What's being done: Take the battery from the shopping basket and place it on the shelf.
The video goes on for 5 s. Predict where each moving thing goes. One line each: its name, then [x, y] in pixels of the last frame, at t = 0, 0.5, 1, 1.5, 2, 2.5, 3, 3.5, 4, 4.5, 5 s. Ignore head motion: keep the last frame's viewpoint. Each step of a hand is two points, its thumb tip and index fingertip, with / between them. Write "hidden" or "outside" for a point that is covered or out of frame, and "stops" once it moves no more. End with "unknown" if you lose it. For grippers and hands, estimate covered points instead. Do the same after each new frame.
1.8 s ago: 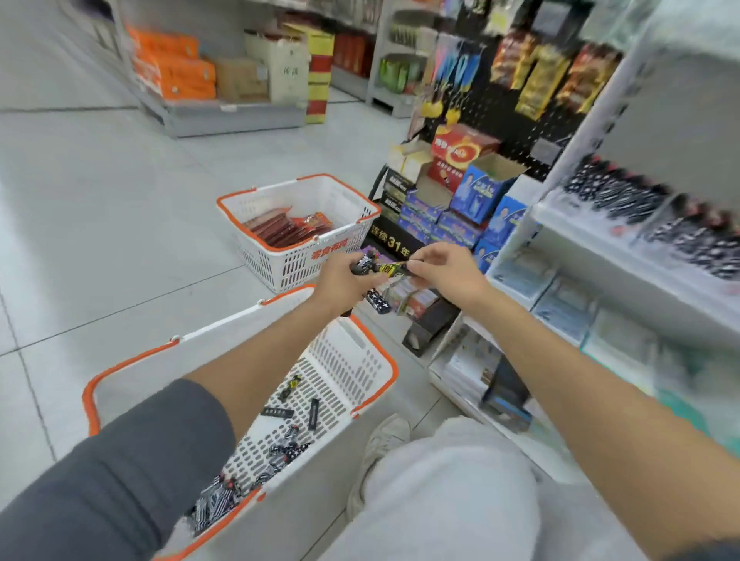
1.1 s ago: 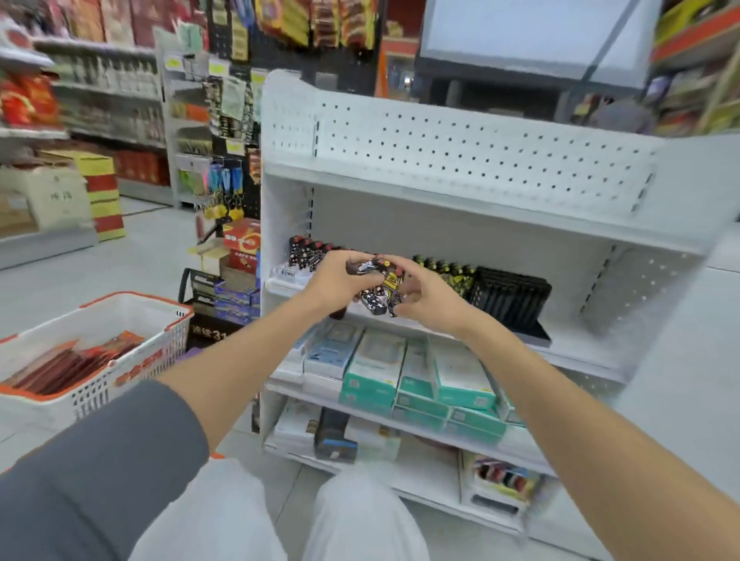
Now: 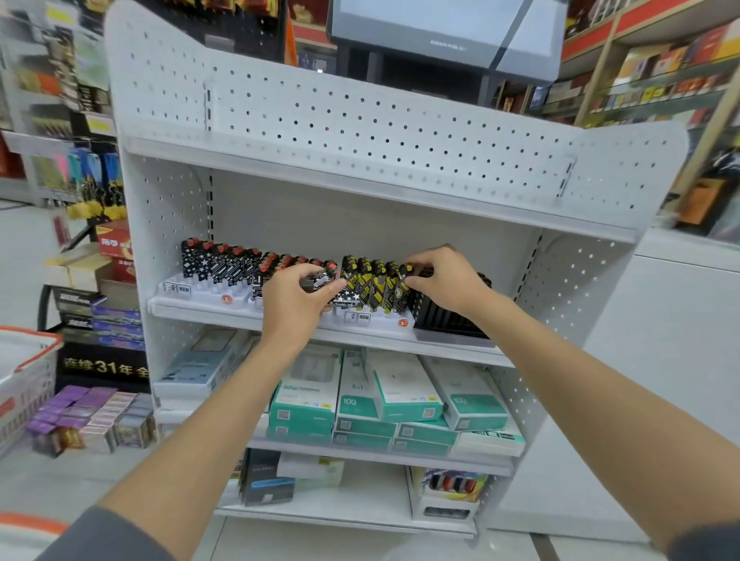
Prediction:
black lighter with white dots: [346, 297] [337, 301] [330, 303] [323, 303] [321, 285] [333, 272] [265, 244] [245, 259] [249, 265] [249, 268] hidden
black and white striped lighter: [318, 279] [311, 283] [302, 287] [294, 288] [290, 275] [279, 256] [187, 257] [175, 273] [182, 276] [175, 268] [203, 260]
plain black lighter: hidden hidden hidden hidden hidden [271, 321] hidden hidden hidden hidden [167, 328]
left hand: [342, 278]/[323, 270] [334, 282]/[316, 269] [327, 285]/[306, 273] [318, 283]/[302, 273] [318, 272]/[306, 270] [296, 247]/[304, 267] [195, 258]/[203, 247] [187, 275]/[196, 262] [189, 279]/[199, 269] [187, 269]/[194, 254] [175, 289]/[182, 258]
right hand: [406, 278]/[401, 263] [410, 273]/[406, 267] [412, 270]/[408, 266] [409, 266]/[399, 265] [328, 286]/[326, 258] [330, 282]/[332, 267] [264, 241]/[271, 223] [243, 253]/[242, 242] [252, 257]/[252, 248] [254, 244]/[241, 241] [226, 242]/[220, 239]

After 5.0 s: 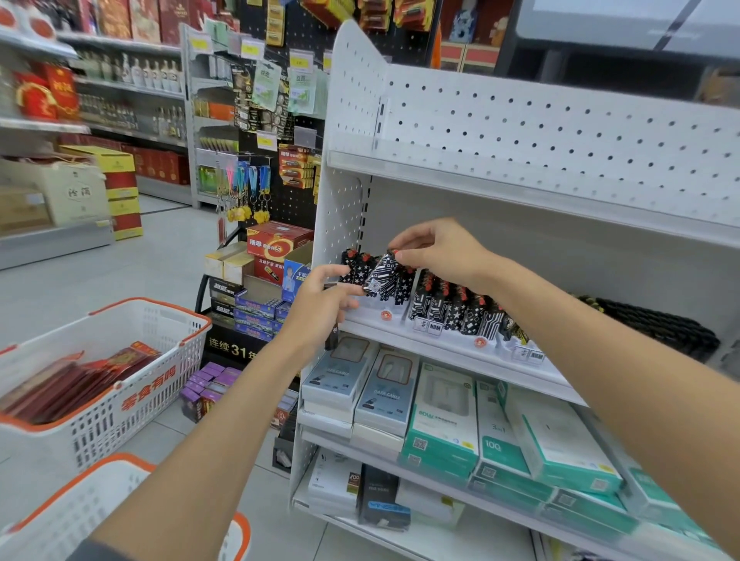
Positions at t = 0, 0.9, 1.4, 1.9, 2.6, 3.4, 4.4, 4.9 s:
black and white striped lighter: [380, 274] [384, 277] [382, 281] [385, 286] [384, 289] hidden hidden hidden
plain black lighter: [331, 337] [336, 310] [340, 307] [342, 289] [344, 286] [536, 278] [678, 352] [677, 352]
left hand: [342, 300]/[349, 268] [347, 280]/[348, 286] [348, 300]/[345, 280] [354, 293]/[345, 265] [351, 300]/[345, 284] [532, 299]/[516, 268] [611, 371]/[602, 349] [610, 367]/[607, 350]
right hand: [395, 257]/[388, 252] [375, 262]/[400, 264] [374, 263]/[392, 266] [387, 272]/[397, 270] [386, 255]/[376, 240] [531, 307]/[524, 229] [685, 356]/[672, 318] [677, 365]/[670, 321]

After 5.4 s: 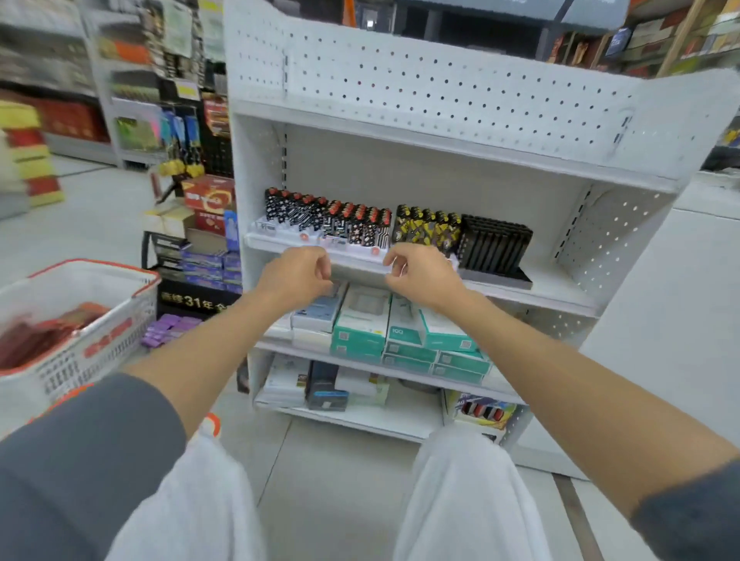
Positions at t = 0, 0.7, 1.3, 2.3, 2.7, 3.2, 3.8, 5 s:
black and white patterned lighter: hidden hidden hidden hidden outside outside outside [229, 247]
left hand: [325, 285]/[325, 281] outside/[21, 558] outside outside outside outside outside [226, 272]/[213, 261]
right hand: [389, 276]/[385, 269] [101, 484]/[95, 488] [92, 520]/[83, 525] [100, 505]/[92, 513] [117, 490]/[110, 496] [125, 491]/[117, 497] [119, 496]/[112, 503] [246, 250]/[227, 227]

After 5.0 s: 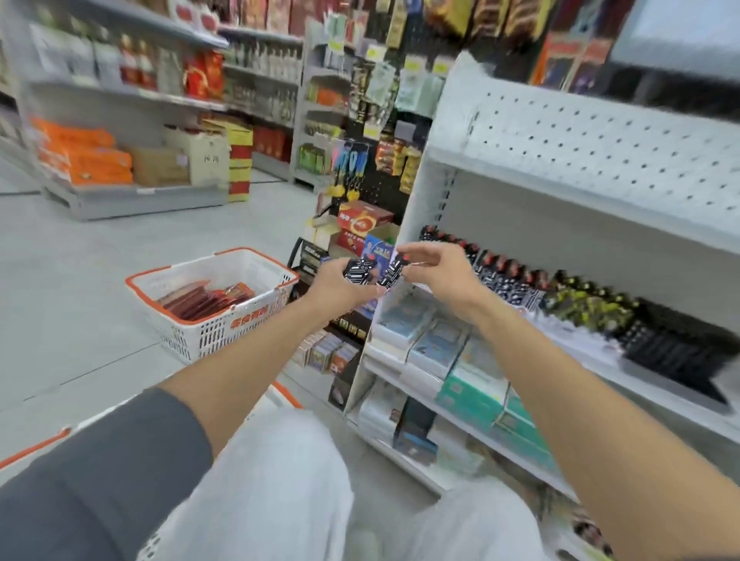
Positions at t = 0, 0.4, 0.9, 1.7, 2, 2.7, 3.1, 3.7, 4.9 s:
black and white patterned lighter: [392, 272] [495, 258] [468, 249] [442, 249] [444, 248] [441, 250] hidden hidden hidden
black and white striped lighter: hidden hidden [416, 271] [403, 272] [407, 274] [410, 257] [415, 254] [434, 242] [432, 246]
red-tipped patterned lighter: [357, 272] [439, 246] [415, 244] [399, 249] [402, 253] [393, 247] [396, 244] [398, 241] [389, 245]
left hand: [383, 294]/[375, 281] [461, 259]/[449, 263] [430, 247]/[427, 253] [416, 255]/[414, 257] [416, 263]/[416, 262] [410, 259]/[411, 254] [415, 257]/[413, 246] [411, 254]/[414, 253] [407, 256]/[408, 250]
right hand: [405, 278]/[396, 254] [515, 257]/[503, 235] [492, 236]/[477, 226] [461, 236]/[441, 234] [463, 236]/[442, 233] [446, 231]/[442, 239] [424, 239]/[420, 230] [438, 235]/[434, 228] [431, 231]/[433, 232]

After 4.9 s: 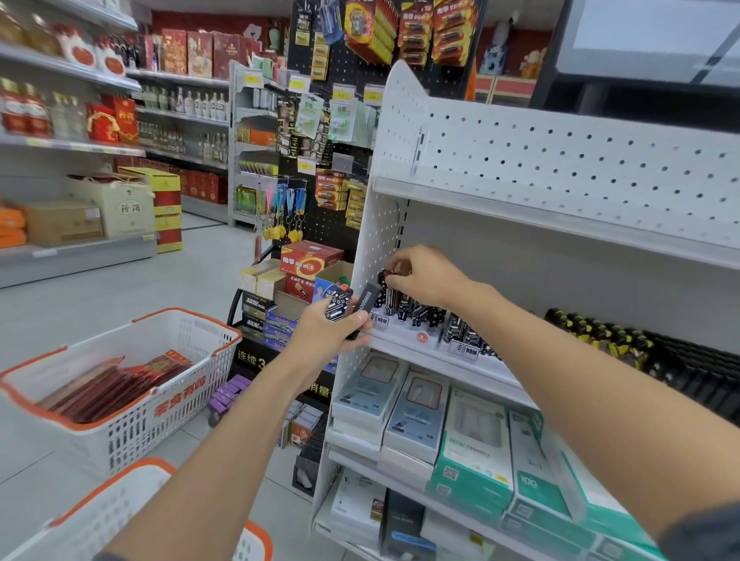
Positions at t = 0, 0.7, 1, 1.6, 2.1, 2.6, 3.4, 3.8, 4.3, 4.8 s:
plain black lighter: [363, 308] [362, 305] [389, 307] [644, 344] outside outside outside hidden hidden hidden
red-tipped patterned lighter: [339, 303] [332, 302] [356, 310] [569, 308] [655, 377] [649, 374] [648, 384] [661, 376] [542, 329] [414, 280]
left hand: [363, 315]/[364, 306] [362, 306]/[359, 292] [386, 318]/[383, 306] [609, 306]/[614, 328] [653, 365]/[672, 382] [662, 366]/[647, 384] [673, 381]/[632, 356] [664, 398]/[642, 367] [530, 357]/[528, 330] [372, 322]/[372, 312]
right hand: [389, 278]/[390, 277] [393, 279]/[388, 283] [438, 294]/[403, 265] [661, 356]/[645, 341] outside [736, 397]/outside outside/[733, 365] outside [565, 334]/[547, 303] [417, 266]/[417, 253]

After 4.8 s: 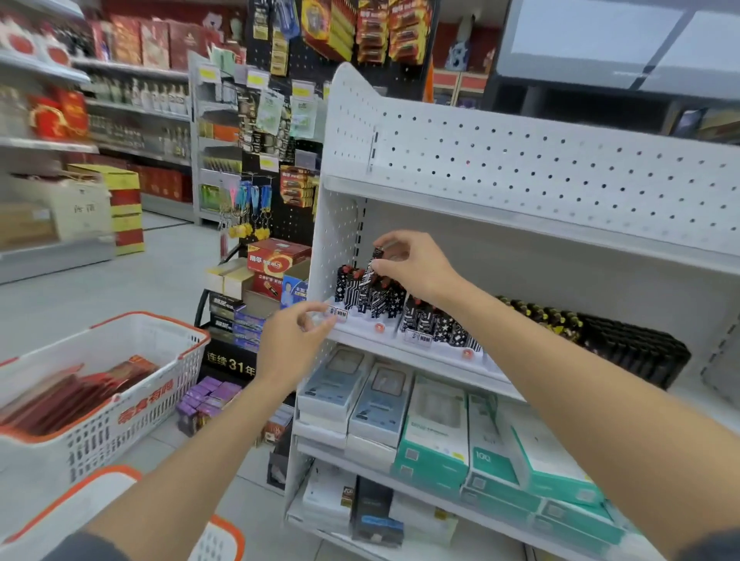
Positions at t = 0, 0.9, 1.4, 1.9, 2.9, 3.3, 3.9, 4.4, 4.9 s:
red-tipped patterned lighter: [370, 274] [341, 288] [341, 291] hidden hidden hidden hidden hidden hidden
left hand: [331, 316]/[331, 307] [333, 326]/[326, 297] [333, 330]/[326, 298] [234, 405]/[227, 408] outside outside outside outside outside
right hand: [371, 261]/[372, 249] [344, 273]/[334, 266] [344, 278]/[340, 272] [285, 384]/[277, 376] outside outside outside outside outside

